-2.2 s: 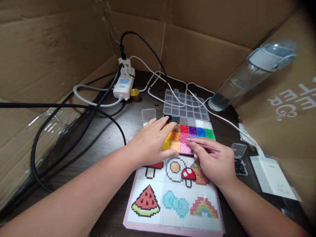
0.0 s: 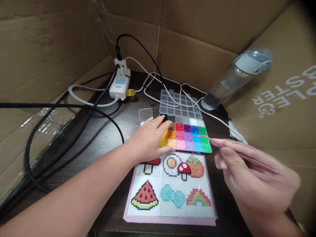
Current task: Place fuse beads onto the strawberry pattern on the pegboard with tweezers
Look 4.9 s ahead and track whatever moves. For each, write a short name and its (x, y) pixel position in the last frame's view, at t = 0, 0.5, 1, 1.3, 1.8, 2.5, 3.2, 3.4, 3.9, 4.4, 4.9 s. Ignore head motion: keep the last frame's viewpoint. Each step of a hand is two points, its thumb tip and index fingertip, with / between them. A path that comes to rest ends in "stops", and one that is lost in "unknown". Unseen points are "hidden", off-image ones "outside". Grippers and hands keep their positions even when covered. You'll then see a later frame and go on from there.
pink tweezers: hidden (224, 190) (219, 188) (217, 187) (216, 188) (215, 187) (215, 186) (215, 187) (216, 187) (215, 187) (230, 169)

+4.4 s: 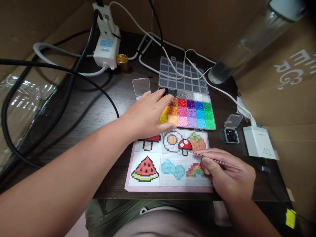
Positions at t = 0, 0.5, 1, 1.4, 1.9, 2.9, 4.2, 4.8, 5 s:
pink tweezers: (216, 161) (237, 143) (196, 118) (197, 117) (197, 118) (221, 162) (215, 164) (231, 125) (204, 119)
right hand: (203, 156)/(199, 156) (221, 139)/(218, 135) (185, 114)/(182, 113) (185, 114)/(183, 113) (185, 114)/(182, 114) (208, 157)/(202, 153) (204, 160)/(198, 156) (215, 124)/(212, 117) (193, 115)/(189, 112)

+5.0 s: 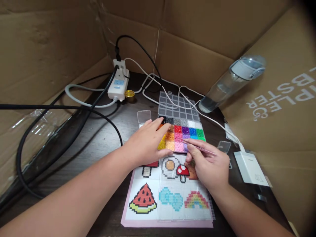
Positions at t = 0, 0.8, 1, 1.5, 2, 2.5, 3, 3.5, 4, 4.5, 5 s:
pink tweezers: (198, 147) (193, 144) (193, 144) (193, 144) (192, 144) (192, 144) (192, 143) (192, 143) (193, 144) (196, 146) (206, 150)
right hand: (189, 143)/(185, 140) (182, 140)/(181, 140) (182, 139)/(180, 140) (181, 140)/(180, 140) (181, 140)/(180, 140) (181, 140)/(180, 140) (181, 139)/(180, 140) (182, 140)/(180, 140) (183, 140)/(181, 140) (185, 140)/(183, 140) (195, 146)/(192, 143)

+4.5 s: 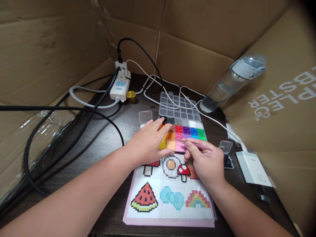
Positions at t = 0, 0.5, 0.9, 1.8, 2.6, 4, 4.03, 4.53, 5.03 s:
pink tweezers: (197, 145) (207, 150) (225, 172) (215, 193) (214, 193) (229, 177) (229, 172) (197, 142) (193, 141)
right hand: (186, 140)/(184, 140) (195, 145)/(193, 142) (212, 168)/(209, 162) (204, 191)/(200, 184) (203, 190)/(198, 182) (217, 173)/(214, 165) (218, 169)/(216, 161) (188, 139)/(186, 136) (183, 138)/(182, 138)

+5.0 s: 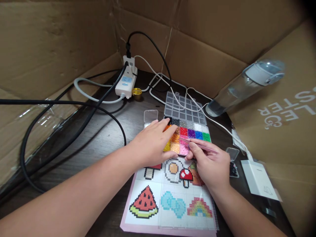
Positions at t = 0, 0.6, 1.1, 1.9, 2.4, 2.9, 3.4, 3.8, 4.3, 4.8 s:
pink tweezers: (199, 145) (200, 145) (200, 145) (198, 146) (197, 145) (197, 145) (198, 146) (220, 155) (224, 196) (219, 202)
right hand: (190, 141)/(188, 140) (189, 141)/(187, 141) (189, 141)/(187, 141) (187, 142)/(185, 140) (186, 142)/(185, 140) (185, 142)/(184, 140) (187, 142)/(185, 140) (208, 150)/(206, 145) (213, 192)/(207, 184) (207, 194)/(201, 188)

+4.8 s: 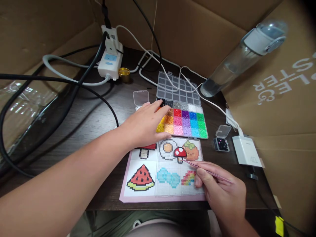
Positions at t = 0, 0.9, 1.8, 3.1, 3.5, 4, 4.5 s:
pink tweezers: (208, 172) (208, 173) (210, 170) (186, 123) stops
right hand: (198, 168)/(192, 163) (197, 169)/(192, 164) (200, 168)/(195, 161) (176, 120)/(174, 119) stops

